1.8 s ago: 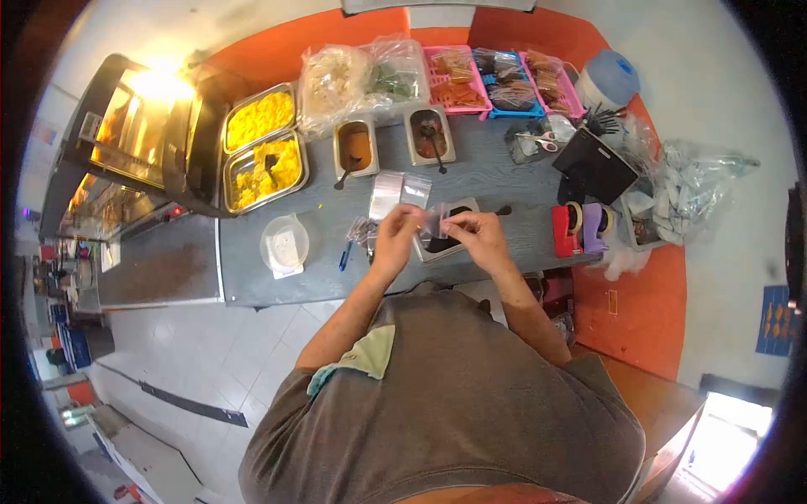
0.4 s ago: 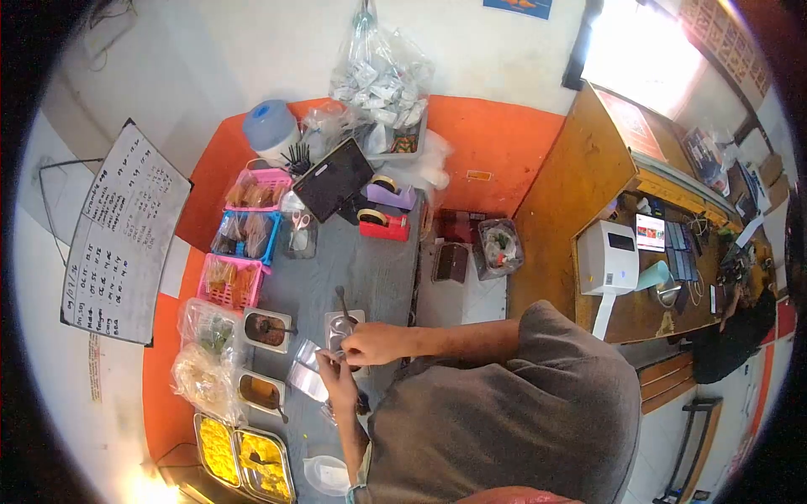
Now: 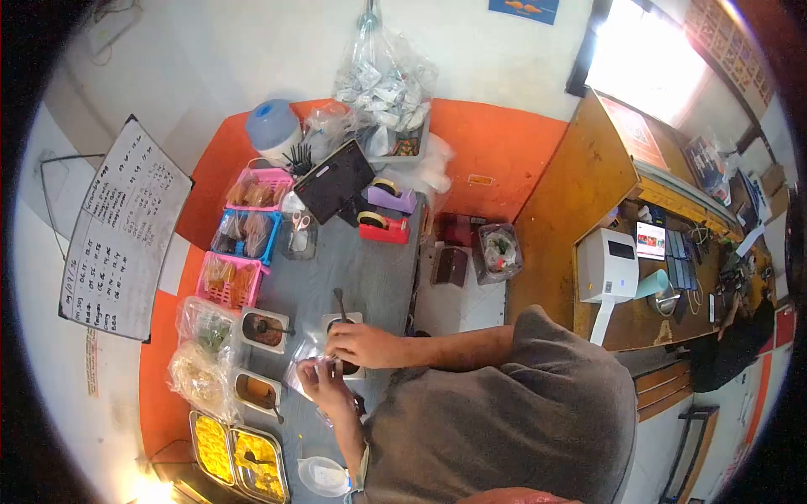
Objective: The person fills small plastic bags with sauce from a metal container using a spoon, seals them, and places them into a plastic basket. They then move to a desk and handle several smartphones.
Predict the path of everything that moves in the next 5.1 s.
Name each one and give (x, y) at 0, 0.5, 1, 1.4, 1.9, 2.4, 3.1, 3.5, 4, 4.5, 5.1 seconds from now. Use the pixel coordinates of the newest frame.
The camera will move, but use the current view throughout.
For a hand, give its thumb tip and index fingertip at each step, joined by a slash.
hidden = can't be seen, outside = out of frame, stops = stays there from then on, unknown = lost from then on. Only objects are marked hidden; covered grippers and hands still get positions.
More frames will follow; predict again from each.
small clear zip bag: (323, 362) (324, 357) (308, 336) (308, 352) (329, 390) (341, 383) (330, 372) (329, 371) (328, 373) (324, 372) (325, 365)
long black spoon: (342, 306) (342, 306) (342, 306) (342, 306) (342, 306) (337, 325) (335, 323) (340, 322) (334, 329) (333, 330) (340, 317)
left hand: (324, 360)/(318, 364) (308, 359)/(313, 350) (315, 343)/(307, 350) (305, 357)/(301, 362) (344, 385)/(335, 380) (349, 375)/(346, 376) (340, 371)/(330, 370) (340, 374)/(331, 374) (337, 378)/(326, 376) (338, 374)/(332, 375) (335, 362)/(328, 367)
right hand: (335, 354)/(328, 349) (330, 347)/(313, 343) (328, 334)/(328, 328) (313, 342)/(319, 340) (322, 333)/(333, 321) (327, 318)/(332, 323) (332, 308)/(330, 317) (340, 305)/(337, 315) (329, 319)/(328, 327) (331, 316)/(330, 323) (340, 299)/(340, 306)

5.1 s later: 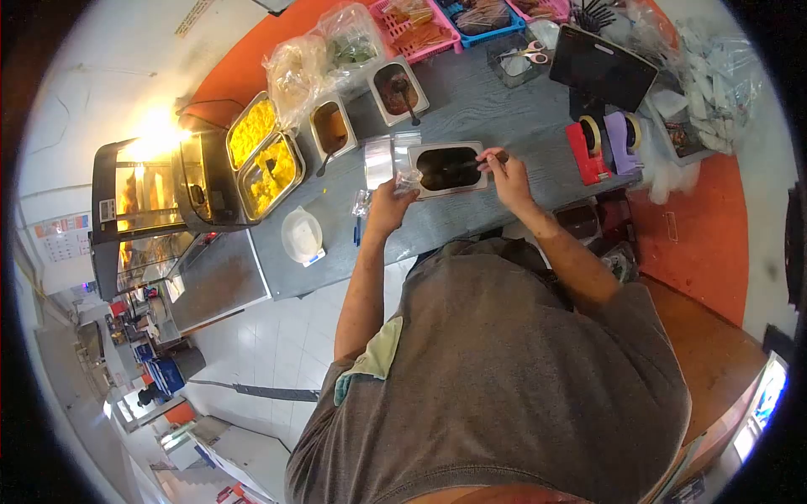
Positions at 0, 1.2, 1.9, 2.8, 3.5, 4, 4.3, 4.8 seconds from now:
small clear zip bag: (407, 180) (442, 181) (410, 204) (436, 181) (406, 201) (413, 211) (413, 200) (414, 196)
long black spoon: (469, 165) (497, 159) (485, 166) (438, 189) (447, 165) (461, 175) (459, 178) (456, 181)
left hand: (417, 190)/(408, 183) (450, 193)/(441, 179) (424, 211)/(420, 208) (448, 188)/(445, 180) (416, 200)/(411, 191) (428, 209)/(426, 201) (432, 201)/(429, 192) (432, 199)/(427, 189)
right hand: (489, 155)/(480, 158) (509, 151)/(504, 154) (518, 154)/(513, 158) (468, 183)/(465, 174) (485, 144)/(479, 146) (479, 160)/(476, 164) (477, 166)/(468, 171) (468, 181)/(468, 176)

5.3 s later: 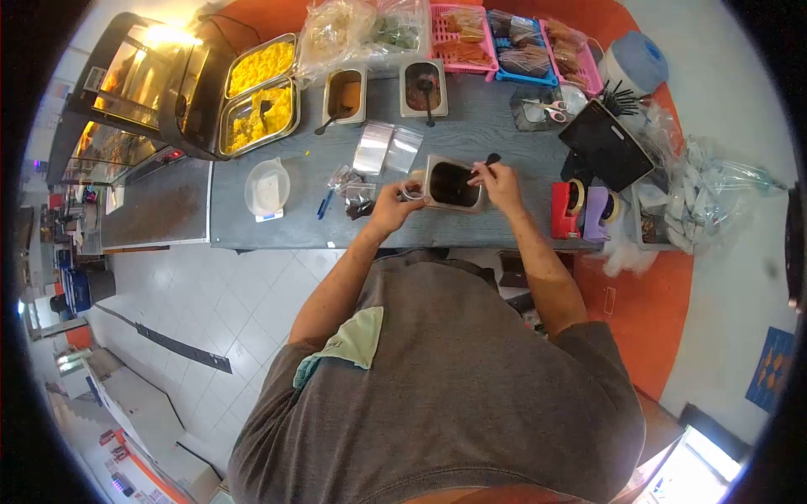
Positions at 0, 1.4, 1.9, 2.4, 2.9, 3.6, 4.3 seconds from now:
small clear zip bag: (411, 192) (387, 179) (381, 163) (378, 165) (379, 164) (290, 171) (227, 181)
metal container of dark sauce: (454, 184) (434, 182) stops
long black spoon: (477, 171) (447, 176) (442, 184) (491, 177) (498, 183) stops
left hand: (426, 199)/(423, 188) (401, 191)/(399, 180) (394, 176)/(396, 160) (372, 171)/(384, 156) (367, 159)/(384, 152) (276, 191)/(271, 181) (225, 169)/(232, 169)
right hand: (476, 166)/(474, 172) (451, 169)/(443, 173) (405, 199)/(404, 192) (505, 167)/(495, 169) (417, 161)/(409, 162) (310, 152)/(312, 154) (232, 167)/(230, 161)

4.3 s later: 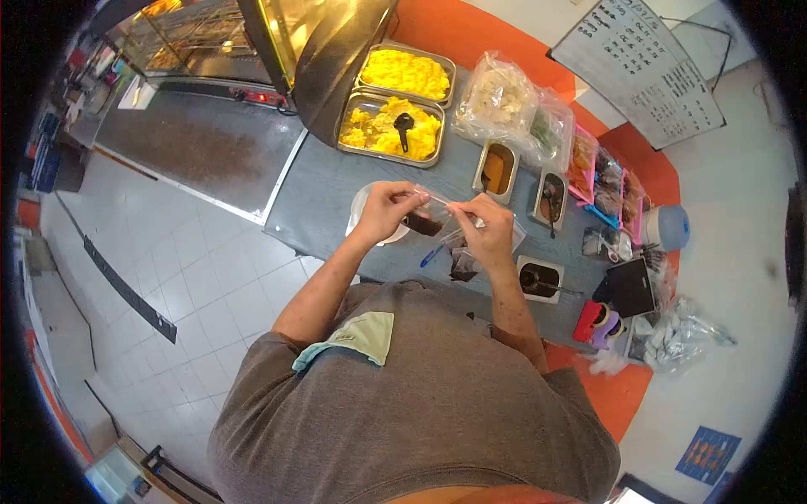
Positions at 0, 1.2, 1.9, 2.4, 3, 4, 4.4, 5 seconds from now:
small clear zip bag: (426, 214) (380, 221) (469, 262) (465, 265) (453, 242) (476, 255) (507, 251) (643, 199)
bunch of filled sauce bags: (463, 260) (463, 260) (463, 260) (462, 271) (455, 241) (475, 256) (504, 252) (634, 200)
left hand: (425, 198)/(427, 199) (306, 204)/(334, 209) (407, 236)/(403, 226) (456, 257)/(454, 249) (460, 257)/(444, 227) (486, 272)/(485, 243) (515, 264)/(511, 245) (539, 264)/(530, 231)
right hand: (455, 210)/(455, 202) (388, 223)/(389, 215) (483, 252)/(482, 253) (477, 264)/(478, 261) (458, 255)/(458, 252) (482, 254)/(482, 254) (505, 260)/(511, 256) (645, 200)/(644, 197)

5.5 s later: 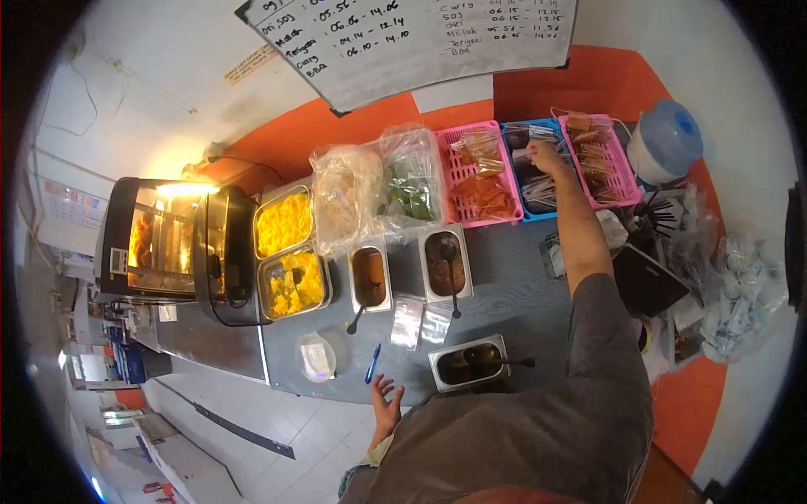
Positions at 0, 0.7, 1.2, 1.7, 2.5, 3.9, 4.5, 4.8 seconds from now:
metal container of dark sauce: (470, 363) (470, 363) (470, 363) (470, 363) (463, 463) outside stops
left hand: (403, 389)/(381, 375) (408, 391)/(394, 379) (399, 395)/(393, 386) (418, 380)/(428, 372) (449, 431)/(459, 428) outside outside outside
right hand: (528, 154)/(527, 154) (516, 140)/(517, 124) (539, 187)/(535, 180) (521, 295)/(518, 297) (478, 490)/(486, 471) outside outside outside

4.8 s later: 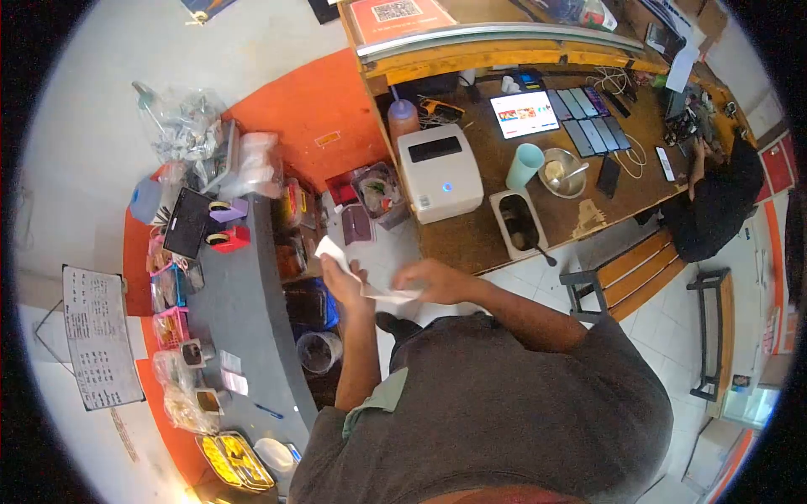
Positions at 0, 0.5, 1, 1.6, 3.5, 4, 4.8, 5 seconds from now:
white paper strip: (362, 277) (229, 260) (295, 184) hidden hidden hidden hidden hidden
left hand: (322, 255)/(337, 251) (275, 282)/(280, 271) (271, 239)/(274, 236) (280, 267)/(273, 263) (283, 261)/(272, 255) (278, 254)/(269, 251) (395, 319)/(393, 319) (434, 327)/(439, 323)
right hand: (409, 304)/(404, 289) (247, 269)/(246, 262) (303, 222)/(313, 230) (356, 206)/(357, 198) (397, 301)/(398, 298) (366, 270)/(368, 271) (481, 385)/(480, 380) (510, 389)/(513, 381)

